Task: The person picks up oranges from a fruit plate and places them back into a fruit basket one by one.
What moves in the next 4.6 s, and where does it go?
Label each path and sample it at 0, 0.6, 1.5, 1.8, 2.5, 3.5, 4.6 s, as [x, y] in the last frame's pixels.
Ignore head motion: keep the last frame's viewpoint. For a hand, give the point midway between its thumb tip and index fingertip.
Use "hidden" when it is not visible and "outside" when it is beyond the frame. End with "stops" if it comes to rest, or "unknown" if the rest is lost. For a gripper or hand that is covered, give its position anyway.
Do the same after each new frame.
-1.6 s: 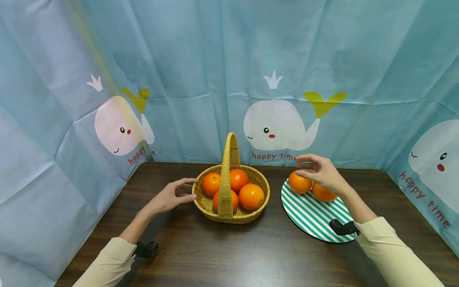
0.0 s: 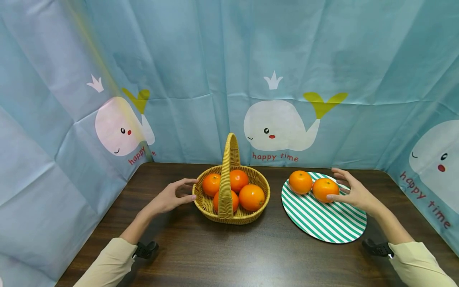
orange: [326, 191] [326, 190] [333, 188] [331, 183] [326, 172] [302, 172] [275, 177]
right hand: [329, 184] [327, 188] [334, 187] [333, 182] [328, 172] [304, 171] [275, 175]

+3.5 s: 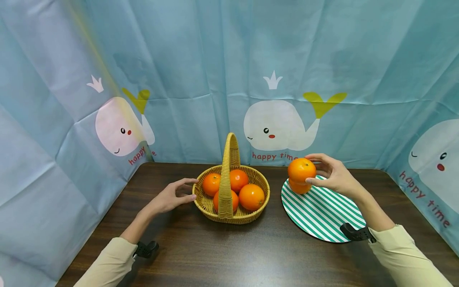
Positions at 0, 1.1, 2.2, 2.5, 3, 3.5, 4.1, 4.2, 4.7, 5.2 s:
orange: [302, 171] [275, 177] [256, 176] [251, 176] [244, 177] [238, 180] stops
right hand: [304, 170] [275, 175] [256, 175] [250, 174] [243, 174] [242, 175] [271, 170] [277, 169] [300, 170] [309, 176]

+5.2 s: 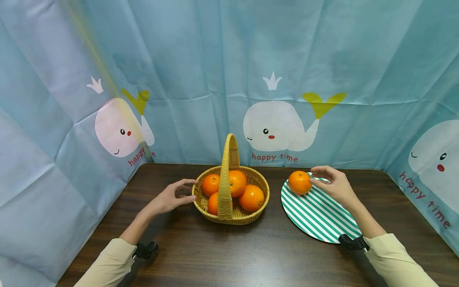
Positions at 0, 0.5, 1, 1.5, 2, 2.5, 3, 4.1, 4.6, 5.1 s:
orange: [300, 183] [300, 183] [300, 183] [300, 183] [298, 180] [288, 174] [278, 170] [260, 169] [257, 172] [254, 173]
right hand: [309, 177] [307, 178] [299, 180] [298, 181] [295, 179] [286, 173] [276, 169] [256, 168] [254, 170] [270, 171]

